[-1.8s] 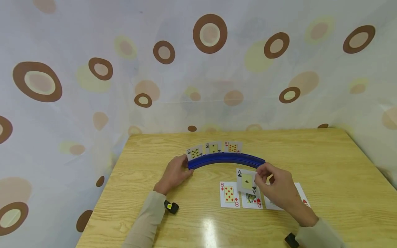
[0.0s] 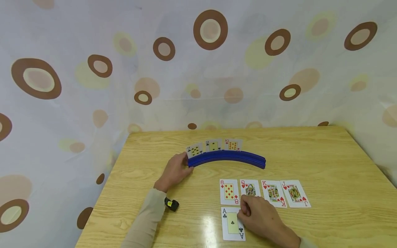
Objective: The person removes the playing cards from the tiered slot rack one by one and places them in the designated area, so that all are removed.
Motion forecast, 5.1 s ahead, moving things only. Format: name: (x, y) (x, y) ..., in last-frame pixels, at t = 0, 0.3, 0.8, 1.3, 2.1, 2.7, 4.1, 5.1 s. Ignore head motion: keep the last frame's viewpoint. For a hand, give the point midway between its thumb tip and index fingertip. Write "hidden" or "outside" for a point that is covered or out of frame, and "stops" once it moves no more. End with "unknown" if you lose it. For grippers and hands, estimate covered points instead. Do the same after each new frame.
ten of diamonds card: (233, 145) (233, 145) (233, 145) (233, 145) (234, 146) (243, 155) (257, 188) (257, 221)
right hand: (246, 208) (245, 191) (245, 159) (241, 144) (244, 142) (256, 149) (268, 175) (263, 203)

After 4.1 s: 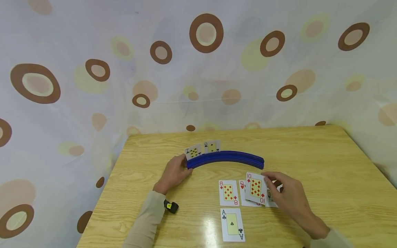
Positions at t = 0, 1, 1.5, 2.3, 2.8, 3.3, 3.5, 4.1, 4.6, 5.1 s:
ten of diamonds card: (256, 188) (256, 221) stops
two of spades card: (212, 147) (212, 147) (212, 147) (212, 147) (212, 147) (212, 147) (211, 147) (212, 149) (213, 148) (231, 159)
right hand: (266, 175) (262, 204) (264, 206) (251, 185) (236, 157) (221, 142) (219, 142) (219, 145) (223, 145) (240, 154)

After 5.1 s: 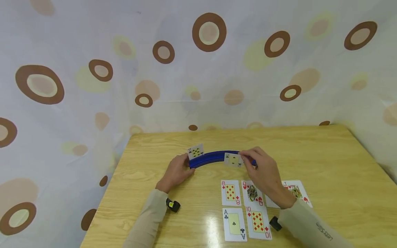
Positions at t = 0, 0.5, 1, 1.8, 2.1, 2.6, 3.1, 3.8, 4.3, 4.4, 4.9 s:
two of spades card: (233, 160) (254, 181) (268, 194) (286, 211) (287, 220) (287, 220) (279, 218) stops
right hand: (243, 155) (265, 173) (277, 183) (291, 192) (290, 201) (288, 206) (288, 206) (270, 191) (246, 169) (242, 166) (229, 151)

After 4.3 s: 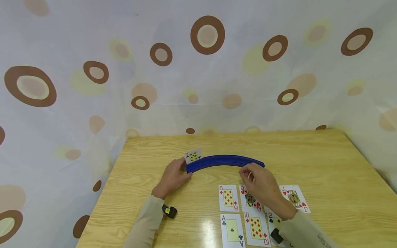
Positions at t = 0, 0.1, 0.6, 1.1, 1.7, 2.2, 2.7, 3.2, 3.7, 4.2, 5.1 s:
seven of clubs card: (194, 156) (194, 156) (194, 156) (194, 156) (194, 156) (194, 157) (202, 155) (235, 159) (252, 168) (263, 175) (287, 195)
right hand: (243, 172) (240, 169) (226, 155) (212, 149) (204, 148) (203, 149) (213, 147) (246, 149) (262, 157) (273, 162) (295, 178)

